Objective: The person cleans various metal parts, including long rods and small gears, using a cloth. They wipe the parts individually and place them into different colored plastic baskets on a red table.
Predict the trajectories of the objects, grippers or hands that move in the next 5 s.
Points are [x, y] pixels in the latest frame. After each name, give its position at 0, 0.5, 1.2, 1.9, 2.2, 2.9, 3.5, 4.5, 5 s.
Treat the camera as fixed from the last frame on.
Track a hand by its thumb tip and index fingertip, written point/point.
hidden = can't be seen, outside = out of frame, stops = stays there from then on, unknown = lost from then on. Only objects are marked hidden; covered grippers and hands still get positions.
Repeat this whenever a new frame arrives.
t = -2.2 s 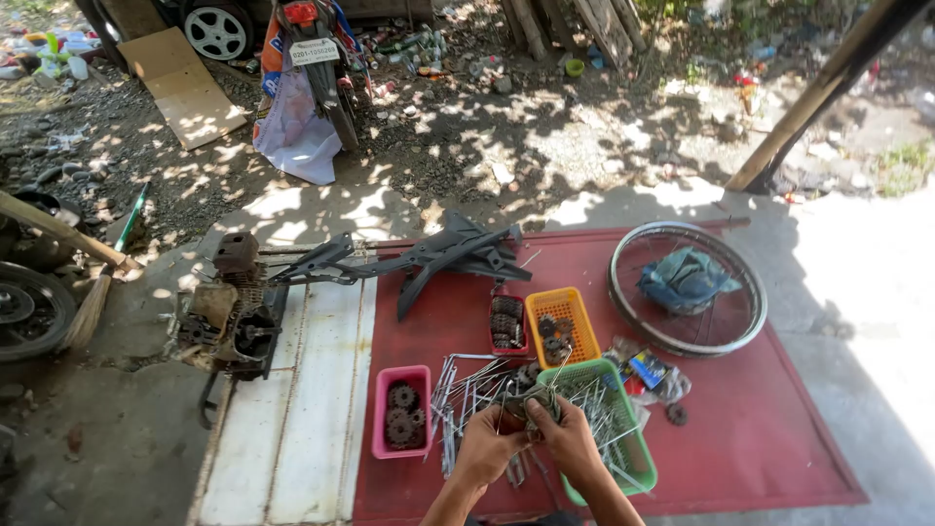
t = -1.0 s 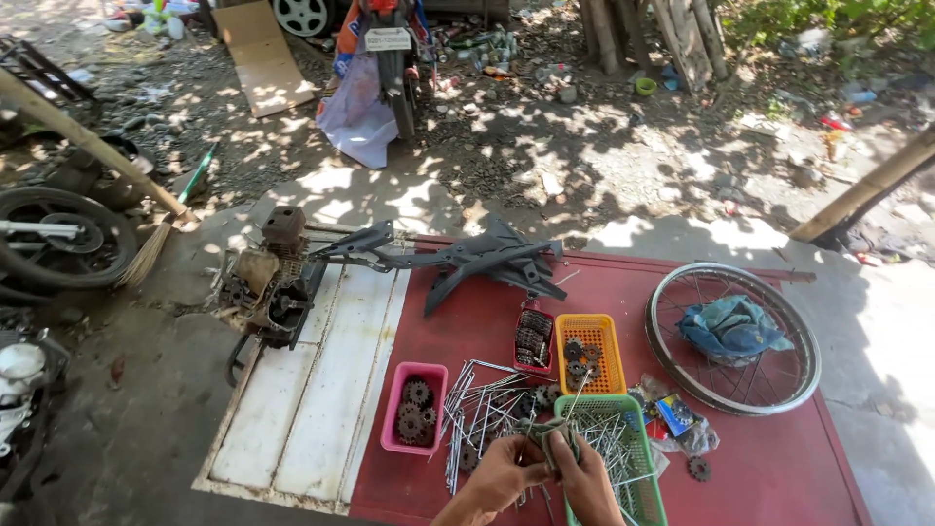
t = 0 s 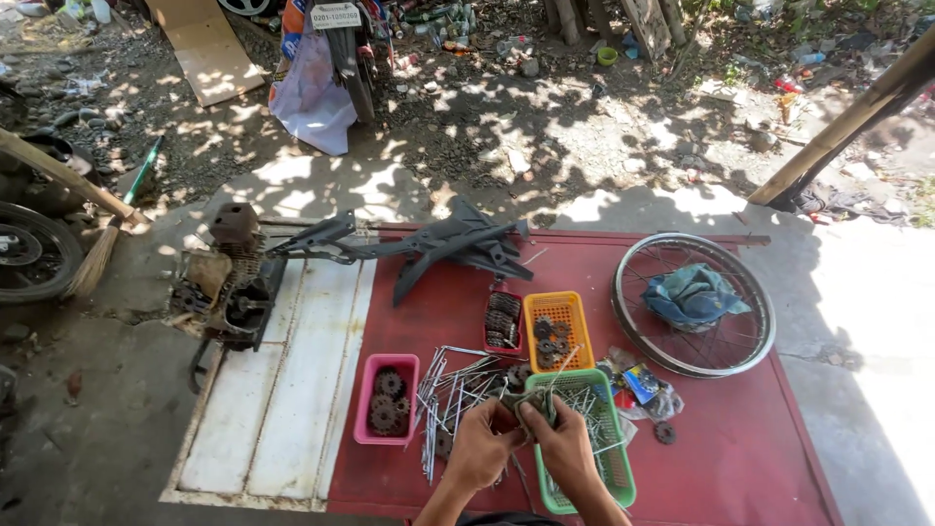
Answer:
olive green cloth rag: [532, 403] [564, 393] [502, 400] [532, 409] [565, 415] [558, 411] [596, 471] [480, 415] [481, 405]
silver wheel spoke: [548, 386] [578, 397] [490, 441] [544, 408] [579, 411] [511, 420] hidden hidden hidden
silver wheel spoke: hidden hidden hidden hidden [540, 454] [480, 458] [533, 474] [477, 446] [496, 404]
left hand: [529, 434]/[524, 430] [568, 459]/[560, 455] [467, 489]/[462, 489] [524, 473]/[511, 476] [555, 481]/[565, 476] [505, 479]/[511, 475] [545, 456]/[564, 471] [479, 440]/[484, 449] [459, 462]/[458, 466]
right hand: [524, 411]/[519, 410] [578, 390]/[570, 407] [517, 397]/[505, 398] [543, 406]/[526, 426] [575, 416]/[563, 437] [565, 412]/[553, 423] [580, 466]/[600, 487] [482, 420]/[471, 416] [484, 415]/[473, 405]

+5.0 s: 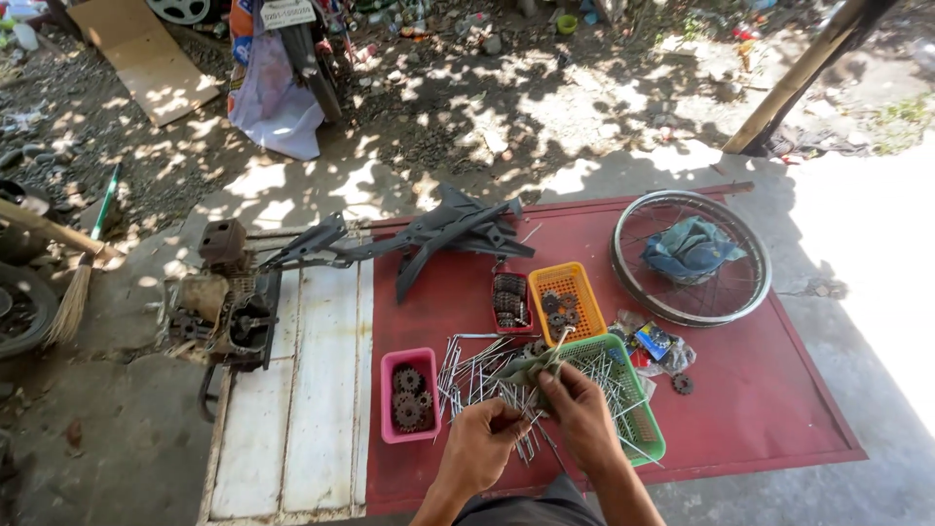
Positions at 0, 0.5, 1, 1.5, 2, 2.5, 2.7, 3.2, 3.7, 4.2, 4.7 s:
olive green cloth rag: [535, 371] [566, 377] [569, 359] [509, 357] [574, 327] [578, 396] [568, 406] [518, 349] [574, 343] [572, 397] [532, 386]
silver wheel spoke: [549, 368] [584, 339] [584, 341] [539, 320] [573, 364] [593, 363] [580, 358] [531, 349] [579, 383] [589, 358] [552, 355]
left hand: [524, 429]/[524, 433] [577, 416]/[582, 404] [581, 421]/[580, 417] [525, 387]/[531, 371] [565, 430]/[561, 432] [611, 433]/[596, 400] [598, 422]/[587, 398] [523, 420]/[517, 422] [572, 443]/[568, 441] [605, 427]/[594, 395] [555, 425]/[545, 381]
right hand: [540, 380]/[526, 373] [570, 373]/[561, 383] [583, 359]/[576, 371] [506, 376]/[502, 349] [592, 319]/[556, 331] [587, 389]/[580, 400] [575, 398]/[570, 410] [529, 347]/[501, 361] [587, 339]/[567, 352] [579, 392]/[570, 406] [541, 386]/[527, 393]

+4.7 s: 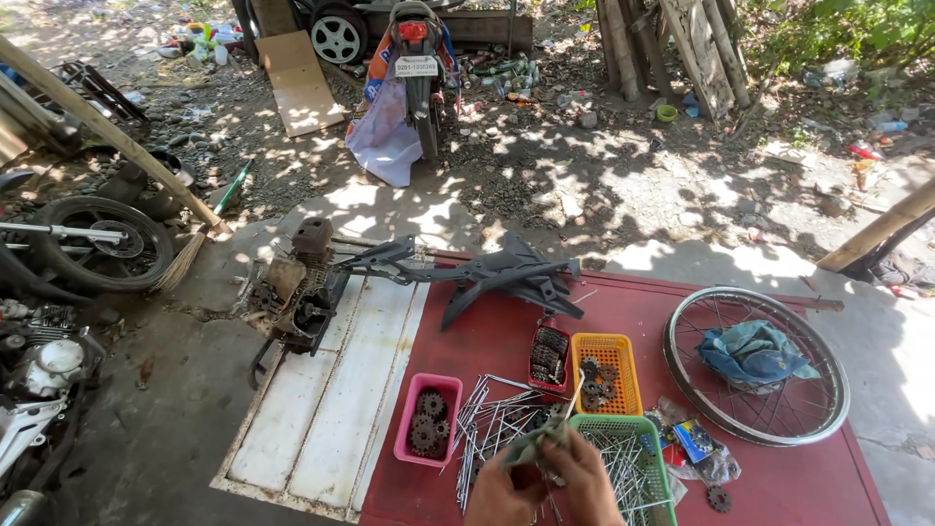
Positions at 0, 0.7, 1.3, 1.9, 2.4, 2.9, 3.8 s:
olive green cloth rag: [538, 441] [564, 448] [668, 505] outside [512, 443] [503, 418] [517, 413]
silver wheel spoke: [565, 415] [605, 416] [634, 464] hidden hidden hidden hidden
left hand: [550, 487]/[552, 440] [581, 478]/[581, 455] outside outside [490, 463]/[481, 459] [488, 439]/[476, 427] [479, 454]/[476, 437]
right hand: [546, 443]/[532, 447] [576, 454]/[558, 453] [680, 512]/[664, 514] outside [503, 444]/[507, 456] [508, 431]/[500, 399] [524, 421]/[521, 411]

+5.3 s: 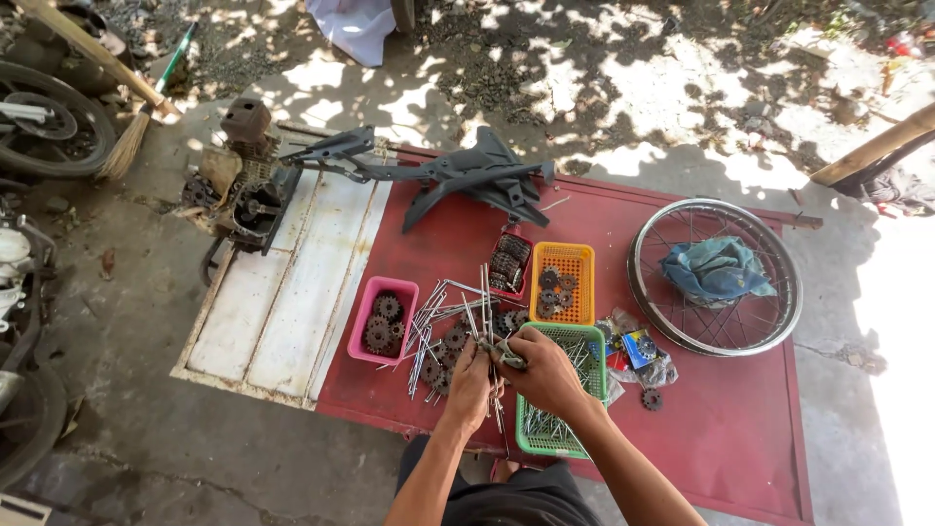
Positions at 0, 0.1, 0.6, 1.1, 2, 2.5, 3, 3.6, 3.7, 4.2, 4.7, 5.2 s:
olive green cloth rag: [510, 354] [501, 352] [461, 322] [468, 329] [485, 395] [428, 396] [451, 415] [538, 341] [519, 333] [505, 267] [487, 358] [524, 326]
bunch of silver wheel spokes: [485, 343] [483, 340] [455, 306] [457, 285] [459, 337] [445, 341] [445, 336] [496, 333] [481, 341] [480, 365] [463, 350] [482, 365]
left hand: [485, 343]/[497, 351] [474, 331]/[498, 342] [429, 295]/[439, 308] [423, 282]/[428, 293] [442, 297]/[448, 302] [413, 290]/[416, 292] [410, 274]/[412, 276] [493, 324]/[503, 349] [480, 330]/[498, 348] [463, 327]/[489, 355] [438, 303]/[465, 317] [499, 347]/[504, 367]
right hand: [495, 360]/[504, 359] [494, 366]/[506, 361] [446, 314]/[436, 319] [436, 322]/[444, 318] [473, 367]/[466, 380] [426, 365]/[414, 378] [446, 387]/[442, 398] [518, 343]/[535, 366] [496, 313]/[514, 335] [481, 264]/[486, 286] [480, 345]/[458, 335] [498, 331]/[491, 339]

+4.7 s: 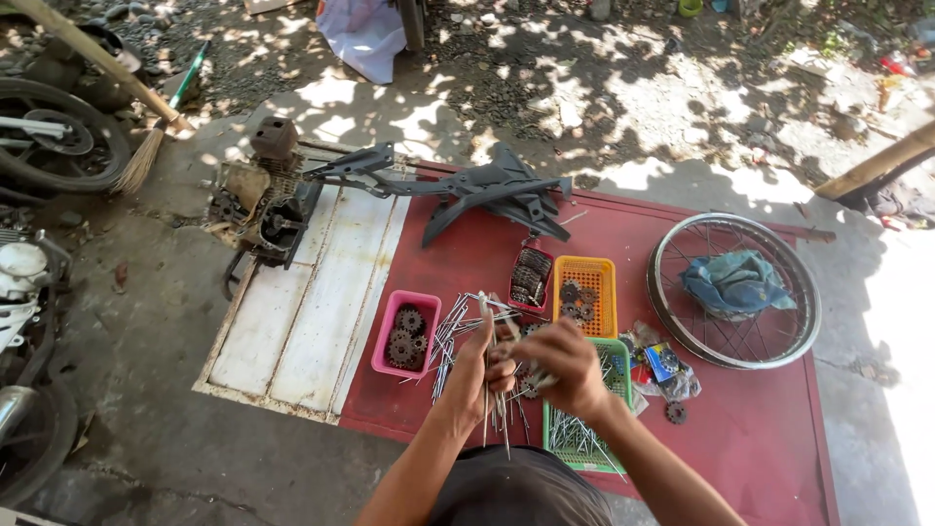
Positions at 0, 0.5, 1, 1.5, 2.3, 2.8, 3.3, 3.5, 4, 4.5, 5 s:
olive green cloth rag: [538, 371] [570, 339] [548, 357] [478, 345] [536, 374] [594, 383] [542, 382] [508, 363] [540, 343] [582, 374] [620, 370]
bunch of silver wheel spokes: [489, 365] [527, 384] [495, 398] [439, 382] [488, 406] [549, 457] [507, 389] [469, 364] [474, 371] [527, 374] [564, 419]
silver wheel spoke: hidden hidden [540, 317] [501, 318] [549, 357] [597, 404] [564, 355] [534, 341] [522, 367] [598, 356] [612, 390]
left hand: [485, 317]/[510, 331] [545, 361]/[551, 381] [523, 378]/[521, 373] [477, 378]/[478, 377] [526, 420]/[519, 420] [576, 465]/[574, 473] [538, 409]/[544, 403] [505, 391]/[511, 358] [482, 396]/[486, 409] [564, 412]/[557, 406] [585, 444]/[592, 449]
right hand: [528, 358]/[510, 349] [544, 344]/[536, 352] [556, 348]/[540, 340] [477, 347]/[468, 341] [539, 372]/[525, 368] [605, 373]/[591, 387] [541, 385]/[524, 379] [507, 370]/[488, 351] [560, 338]/[549, 338] [593, 365]/[572, 366] [637, 356]/[617, 353]

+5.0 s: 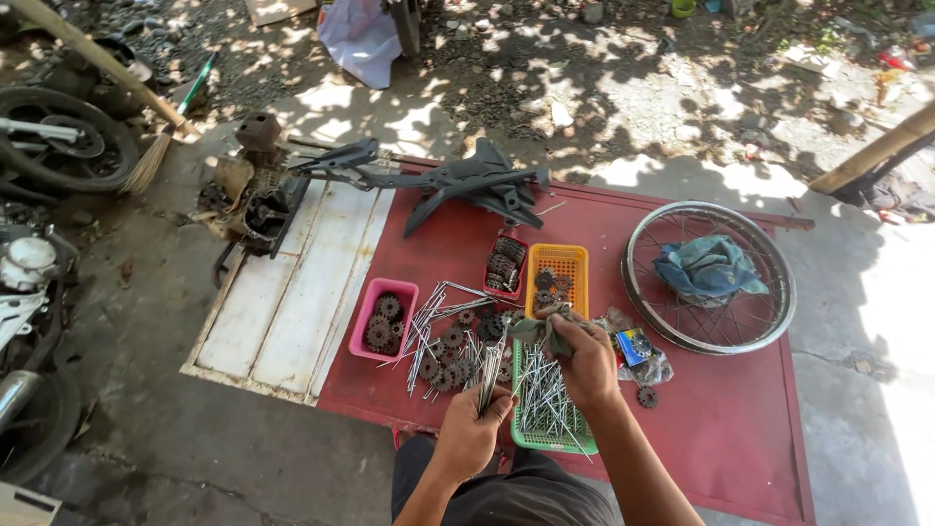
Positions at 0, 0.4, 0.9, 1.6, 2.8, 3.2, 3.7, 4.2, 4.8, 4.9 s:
olive green cloth rag: [542, 332] [505, 320] [451, 299] [485, 339] [432, 305] [473, 289] [513, 320] [610, 377] [579, 347] [564, 343]
bunch of silver wheel spokes: [489, 380] [449, 345] [394, 304] [442, 321] [382, 301] [403, 321] [467, 328] [537, 374] [543, 375] [528, 372]
silver wheel spoke: [535, 352] [508, 327] [458, 293] [506, 299] [450, 288] [454, 320] [526, 301] hidden hidden hidden
left hand: [507, 404]/[515, 409] [481, 375]/[480, 372] [420, 339]/[415, 339] [472, 358]/[471, 350] [414, 341]/[407, 317] [420, 350]/[423, 329] [504, 364]/[496, 329] [547, 371]/[559, 382] [555, 380]/[569, 387] [535, 371]/[549, 380]
right hand: [559, 318]/[540, 316] [528, 311]/[512, 307] [465, 292]/[448, 285] [486, 328]/[470, 325] [444, 300]/[427, 297] [488, 289]/[474, 288] [518, 319]/[502, 315] [595, 373]/[592, 384] [566, 342]/[564, 345] [555, 337]/[547, 343]

